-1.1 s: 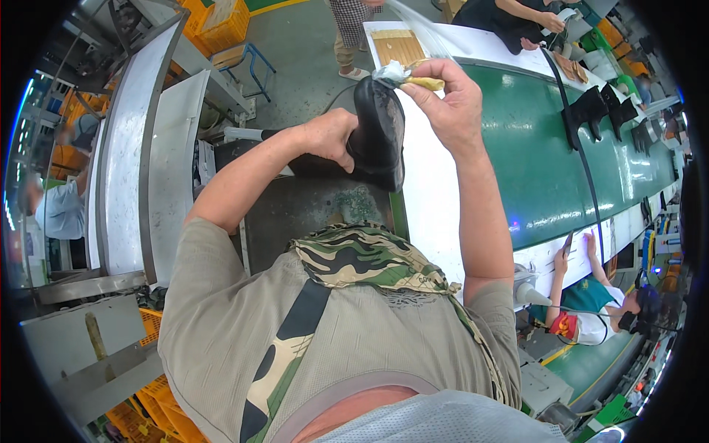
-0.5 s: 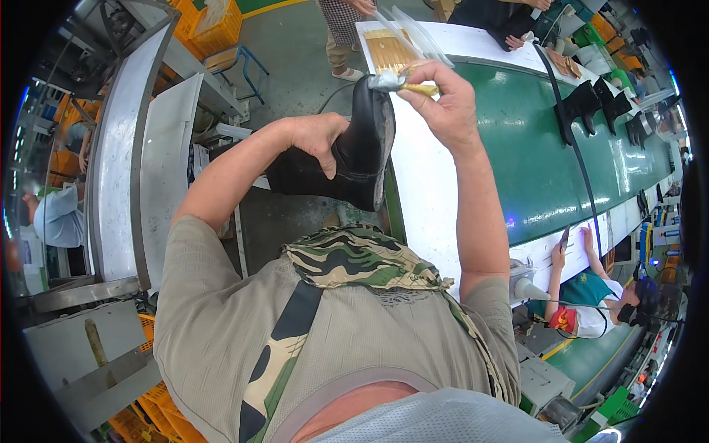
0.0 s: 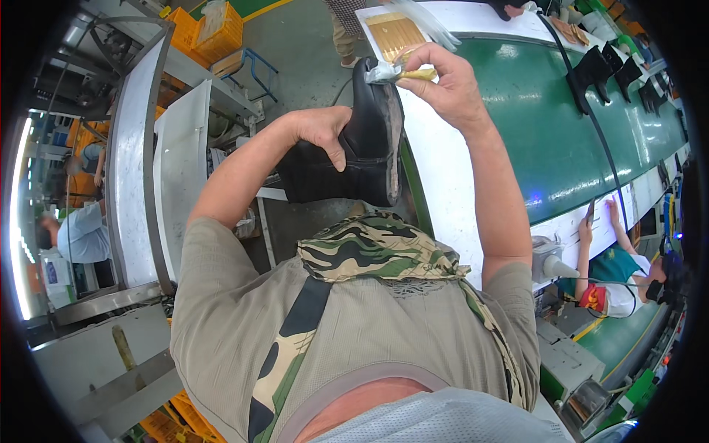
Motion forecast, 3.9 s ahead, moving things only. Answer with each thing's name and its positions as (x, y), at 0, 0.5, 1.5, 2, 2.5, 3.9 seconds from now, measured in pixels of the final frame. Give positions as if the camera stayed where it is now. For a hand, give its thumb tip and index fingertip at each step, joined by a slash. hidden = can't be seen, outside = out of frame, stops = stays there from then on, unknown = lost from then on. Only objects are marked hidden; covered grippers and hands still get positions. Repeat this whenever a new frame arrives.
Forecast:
black leather boot: (362, 146) (360, 151) (359, 156) (363, 155) (367, 155) (362, 164)
yellow-handled glue brush: (397, 73) (403, 112) (410, 166) (415, 170) (430, 178) (395, 106)
left hand: (335, 170)/(369, 140) (337, 169)/(378, 137) (345, 166)/(380, 145) (347, 163)/(379, 149) (348, 163)/(382, 147) (338, 180)/(379, 153)
right hand: (400, 83)/(410, 71) (407, 121)/(414, 108) (415, 176)/(420, 164) (420, 179)/(423, 166) (435, 186)/(436, 174) (396, 112)/(399, 103)

